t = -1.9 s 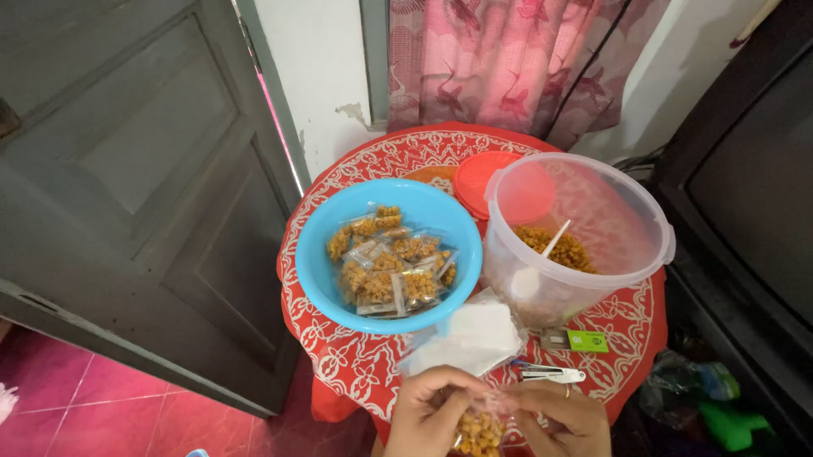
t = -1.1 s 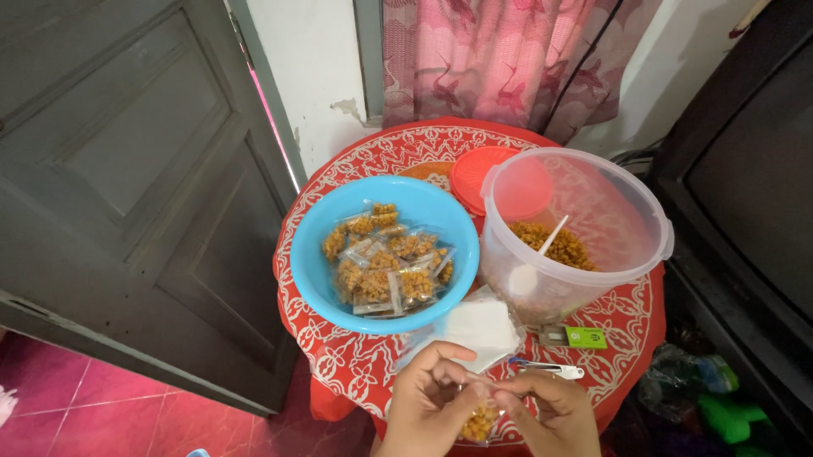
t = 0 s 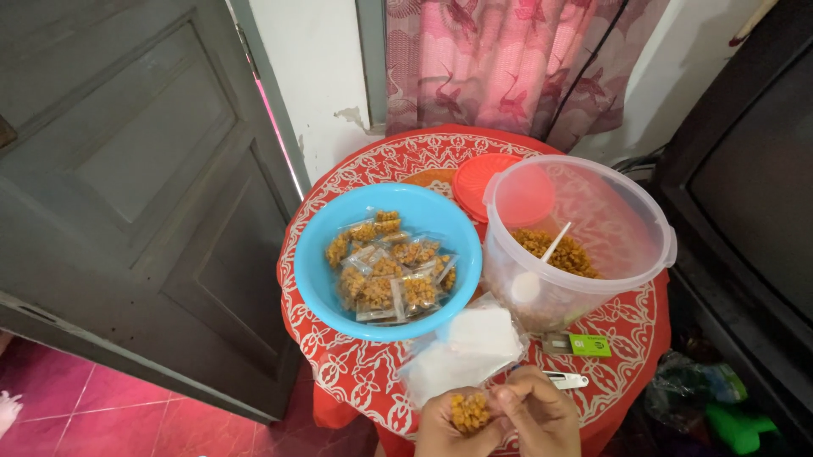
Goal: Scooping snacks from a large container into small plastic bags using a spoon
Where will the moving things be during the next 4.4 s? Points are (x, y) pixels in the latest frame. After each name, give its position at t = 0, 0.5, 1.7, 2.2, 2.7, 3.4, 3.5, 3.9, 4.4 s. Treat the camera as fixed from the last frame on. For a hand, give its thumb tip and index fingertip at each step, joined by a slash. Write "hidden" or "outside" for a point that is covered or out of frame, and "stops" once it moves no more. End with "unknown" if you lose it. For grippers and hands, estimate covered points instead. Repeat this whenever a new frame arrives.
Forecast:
small clear plastic snack bag: (471, 411) (431, 376) (448, 395) (454, 404) (460, 407) (460, 389) (460, 388) (445, 378) (457, 396)
blue and silver stapler: (560, 380) (546, 380) (518, 370) (494, 391) (494, 392) (536, 364) (535, 362) (502, 382) (492, 400)
left hand: (516, 412)/(506, 415) (463, 381)/(450, 365) (482, 404)/(465, 393) (489, 405)/(474, 385) (490, 408)/(478, 399) (493, 408)/(486, 387) (490, 407)/(484, 391) (473, 391)/(469, 383) (477, 403)/(468, 390)
right hand: (502, 390)/(509, 407) (552, 400)/(548, 364) (524, 353)/(492, 379) (506, 359)/(502, 388) (507, 354)/(516, 389) (497, 364)/(505, 365) (495, 365)/(502, 367) (519, 360)/(486, 368) (505, 365)/(505, 392)

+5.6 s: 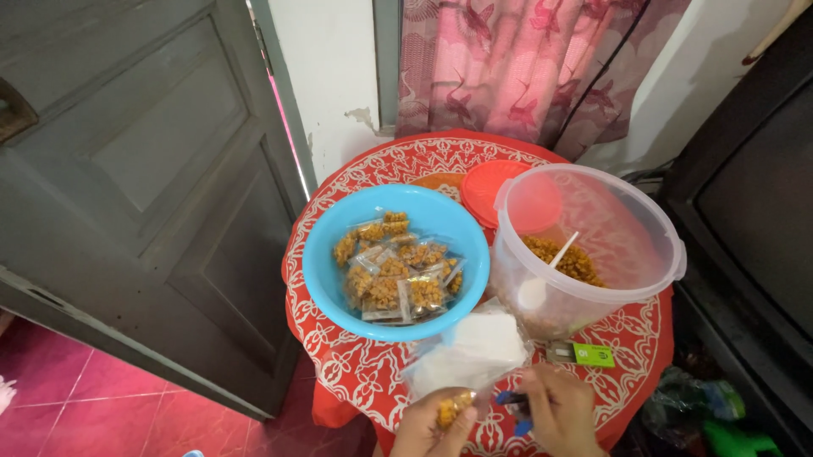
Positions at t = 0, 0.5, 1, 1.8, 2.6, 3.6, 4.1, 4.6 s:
small clear plastic snack bag: (456, 408) (442, 378) (461, 391) (476, 401) (482, 408) (476, 414) (387, 297) (391, 299)
blue and silver stapler: (518, 410) (544, 389) (552, 391) (564, 384) stops
left hand: (473, 412)/(472, 398) (443, 385)/(455, 365) (468, 405)/(474, 387) (471, 411)/(469, 398) (486, 421)/(475, 407) (474, 403)/(468, 401) (396, 307)/(400, 283) (468, 375)/(477, 356)
right hand: (529, 375)/(531, 402) (536, 367)/(555, 387) (531, 384)/(530, 386) (479, 412)/(478, 391) (491, 404)/(484, 393) (493, 401)/(480, 409) (492, 390)/(484, 393) (499, 374)/(488, 351)

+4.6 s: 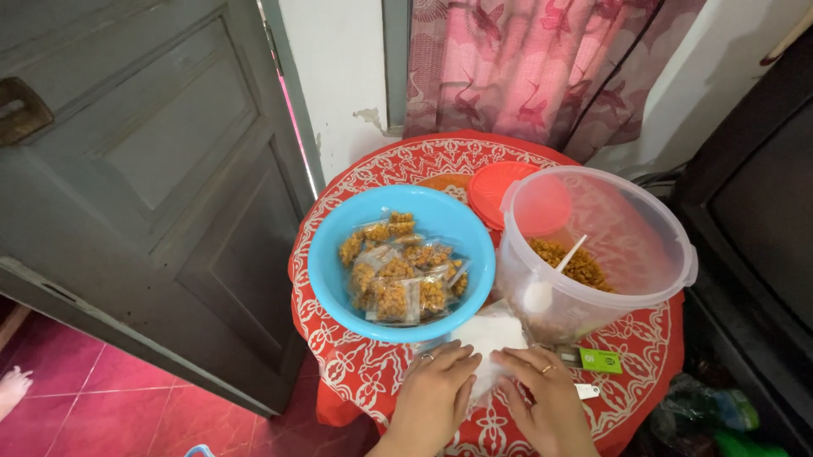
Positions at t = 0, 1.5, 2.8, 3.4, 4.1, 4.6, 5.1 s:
small clear plastic snack bag: hidden (492, 384) (500, 421) (501, 426) (504, 426) (475, 421) (478, 420)
left hand: (471, 378)/(481, 359) (492, 382)/(486, 370) (495, 411)/(474, 406) (502, 419)/(504, 413) (494, 424)/(489, 409) (475, 417)/(469, 407) (471, 418)/(470, 404)
right hand: (503, 377)/(492, 354) (518, 382)/(517, 378) (525, 417)/(519, 421) (506, 431)/(509, 441) (515, 440)/(508, 428) (625, 303)/(624, 295) (570, 282)/(570, 279)

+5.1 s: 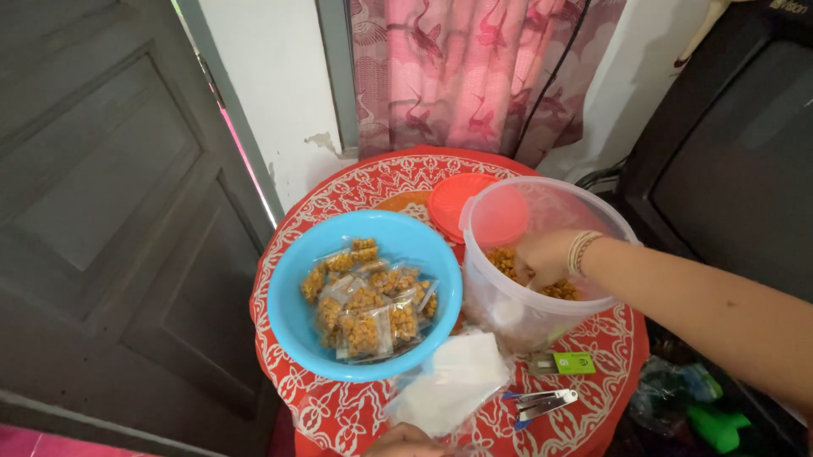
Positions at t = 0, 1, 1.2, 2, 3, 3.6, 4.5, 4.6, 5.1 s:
small clear plastic snack bag: (460, 451) (462, 449) (462, 445) (467, 341) (476, 366) (474, 368) (448, 393) stops
white plastic spoon: (521, 294) (532, 300) (529, 292) (571, 261) (540, 325) (490, 347) (518, 277) (511, 280) (512, 295)
left hand: (453, 449)/(450, 435) (452, 456)/(450, 440) (459, 456)/(458, 433) (470, 344)/(465, 326) (486, 363)/(478, 341) (480, 356)/(473, 339) (449, 377)/(444, 364) stops
right hand: (534, 288)/(534, 285) (549, 295)/(539, 300) (546, 287)/(527, 300) (607, 266)/(586, 248) (562, 316)/(551, 313) (512, 333)/(524, 342) (543, 259)/(545, 269) (525, 266)/(528, 266) (530, 278)/(525, 287)

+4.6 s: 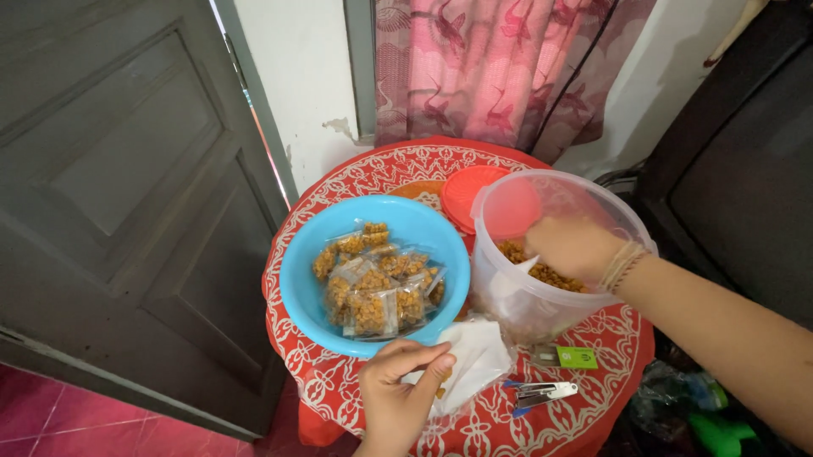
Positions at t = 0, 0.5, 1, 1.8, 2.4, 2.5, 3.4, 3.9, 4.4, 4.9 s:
small clear plastic snack bag: (451, 372) (451, 373) (449, 375) (462, 323) (477, 338) (480, 340) (472, 341) stops
white plastic spoon: (521, 272) (521, 287) (532, 288) (566, 231) (531, 302) (526, 308) (498, 297) (511, 308) (502, 314) (495, 322)
left hand: (452, 356)/(448, 343) (453, 358)/(452, 346) (451, 359)/(448, 348) (464, 311)/(462, 296) (479, 334)/(476, 317) (483, 335)/(479, 320) (477, 362)/(470, 323) (473, 360)/(467, 317) (476, 360)/(467, 311) (472, 357)/(459, 302)
right hand: (536, 259)/(539, 259) (541, 271)/(534, 280) (546, 278)/(544, 281) (615, 225)/(587, 222) (559, 286)/(548, 288) (549, 294)/(538, 298) (549, 297)/(527, 288) (559, 305)/(543, 308) (532, 324)/(542, 312) (524, 319)/(528, 313)

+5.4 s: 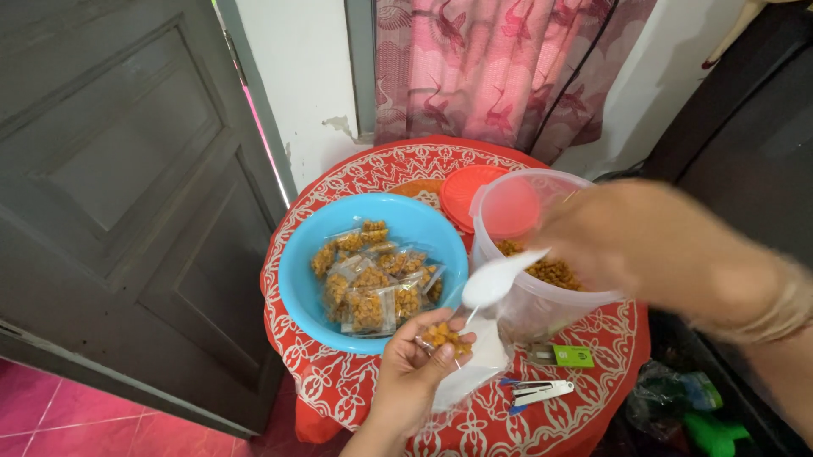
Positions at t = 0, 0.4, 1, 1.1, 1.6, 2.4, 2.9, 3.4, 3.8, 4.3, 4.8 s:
small clear plastic snack bag: (448, 335) (441, 337) (448, 336) (447, 335) (456, 333) (474, 350) stops
white plastic spoon: (502, 273) (529, 269) (530, 292) (529, 289) (555, 257) (515, 307) (512, 317) (499, 327) (509, 320) (496, 334) (498, 327)
left hand: (454, 347)/(449, 313) (442, 348)/(438, 319) (450, 352)/(445, 321) (450, 351)/(444, 317) (460, 357)/(445, 307) (476, 377)/(467, 326) (476, 379)/(466, 327) (475, 374)/(468, 329) stops
right hand: (559, 263)/(531, 255) (548, 254)/(554, 257) (560, 273)/(542, 279) (562, 272)/(543, 276) (599, 240)/(571, 248) (551, 302)/(536, 309) (558, 313)/(531, 315) (535, 325)/(517, 319) (549, 318)/(527, 310) (522, 335)/(520, 333) (522, 340)/(525, 324)

